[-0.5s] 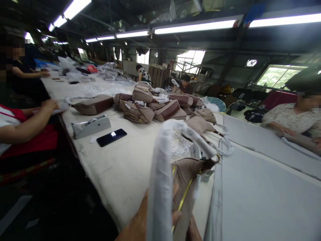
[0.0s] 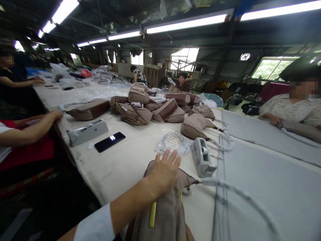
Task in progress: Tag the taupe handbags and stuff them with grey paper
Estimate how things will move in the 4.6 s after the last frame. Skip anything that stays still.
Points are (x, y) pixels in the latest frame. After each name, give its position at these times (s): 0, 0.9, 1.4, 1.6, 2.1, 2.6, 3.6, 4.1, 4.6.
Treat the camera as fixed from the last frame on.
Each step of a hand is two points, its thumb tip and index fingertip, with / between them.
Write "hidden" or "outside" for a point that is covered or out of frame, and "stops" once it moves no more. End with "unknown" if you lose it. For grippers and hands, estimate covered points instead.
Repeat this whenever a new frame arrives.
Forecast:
taupe handbag with wrapped strap: (163, 204) (162, 174) (165, 170) (166, 170) (165, 170) (166, 186) (158, 208) (155, 208) (155, 205)
small white paper wrapper: hidden hidden hidden (167, 145) (177, 143) (171, 166) (155, 173) (160, 172) (163, 170)
left hand: (180, 182)/(184, 174) (164, 170)/(166, 172) (171, 170)/(177, 171) (172, 169)/(176, 171) (170, 167)/(176, 169) (173, 159)/(173, 166) (158, 170)/(152, 179) (162, 170)/(161, 174) (165, 169)/(162, 173)

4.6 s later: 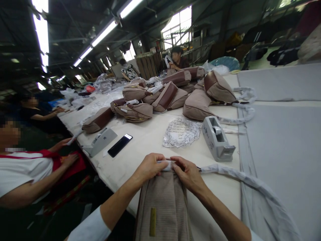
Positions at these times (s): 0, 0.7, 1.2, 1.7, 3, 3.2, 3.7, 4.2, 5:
taupe handbag with wrapped strap: (163, 204) (162, 204) (160, 202) (158, 201) (158, 206) (158, 207) (158, 207) (164, 195) (162, 184)
small white paper wrapper: (167, 165) (163, 164) (162, 163) (159, 164) (158, 171) (158, 170) (155, 170) (158, 170) (157, 167)
left hand: (168, 163)/(166, 168) (166, 163)/(165, 165) (164, 161)/(161, 163) (160, 165)/(161, 166) (157, 171)/(162, 173) (157, 170)/(162, 171) (158, 173)/(161, 169) (159, 172)/(159, 175) (161, 164)/(157, 172)
right hand: (174, 165)/(170, 159) (169, 166)/(167, 154) (167, 168)/(165, 155) (162, 166)/(164, 168) (161, 170)/(163, 173) (164, 172)/(164, 174) (165, 174)/(161, 171) (168, 170)/(165, 165) (234, 143)/(237, 146)

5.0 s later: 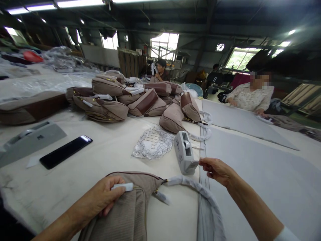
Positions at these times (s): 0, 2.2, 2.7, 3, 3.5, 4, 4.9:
taupe handbag with wrapped strap: (125, 211) (120, 234) outside outside outside outside (119, 235)
small white paper wrapper: (123, 187) (131, 194) (125, 194) (123, 197) (121, 198) (126, 196) (123, 200)
left hand: (130, 184)/(121, 194) (127, 199)/(131, 197) (129, 192)/(123, 197) (129, 197)/(121, 203) (126, 198)/(114, 210) (124, 198)/(119, 207) (127, 201)/(122, 215)
right hand: (199, 159)/(201, 162) (137, 204)/(136, 200) (129, 202)/(130, 204) (128, 205)/(128, 206) (127, 206)/(128, 204) (124, 202)/(127, 202) (128, 198)/(127, 173)

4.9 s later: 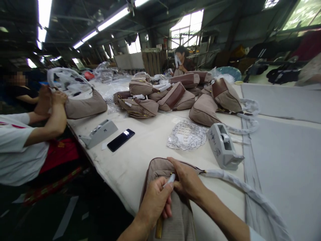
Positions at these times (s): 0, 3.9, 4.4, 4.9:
taupe handbag with wrapped strap: (171, 204) (148, 66) (158, 74) hidden
taupe handbag with wrapped strap: (204, 111) (204, 111) (205, 113) (215, 94)
left hand: (174, 180)/(170, 190) (145, 76)/(140, 80) (168, 134)/(166, 135) (183, 115)/(172, 112)

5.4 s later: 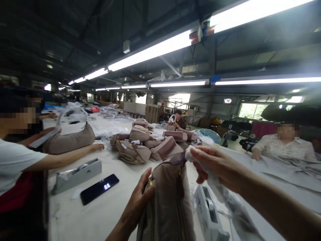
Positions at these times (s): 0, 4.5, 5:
taupe handbag with wrapped strap: (168, 201) outside outside
small white paper wrapper: hidden (161, 227) (162, 211)
left hand: (153, 184)/(150, 168) (170, 208)/(171, 206) unknown
right hand: (190, 151)/(194, 166) (168, 219)/(160, 210) (170, 216)/(163, 207)

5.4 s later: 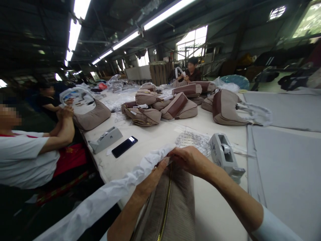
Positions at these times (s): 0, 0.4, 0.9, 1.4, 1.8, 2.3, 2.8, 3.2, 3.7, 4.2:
taupe handbag with wrapped strap: (170, 204) (170, 202) (172, 199) (173, 201) (173, 202) (172, 201) (170, 202) (175, 192) stops
small white paper wrapper: (168, 161) (164, 161) (165, 162) (165, 167) (166, 166) (164, 169) (161, 166) (165, 168) stops
left hand: (170, 159)/(172, 159) (166, 162)/(170, 157) (164, 163)/(166, 163) (165, 167)/(167, 166) (166, 167)/(169, 164) (167, 169)/(167, 164) (165, 165)/(165, 171) (168, 166)/(166, 174) unknown
right hand: (176, 158)/(169, 157) (174, 162)/(166, 161) (174, 161)/(167, 161) (175, 163)/(168, 163) (176, 166)/(170, 165) (170, 165)/(170, 164) (170, 163)/(171, 163) (195, 160)/(190, 154) (236, 162)/(238, 166) (243, 175)/(246, 182)

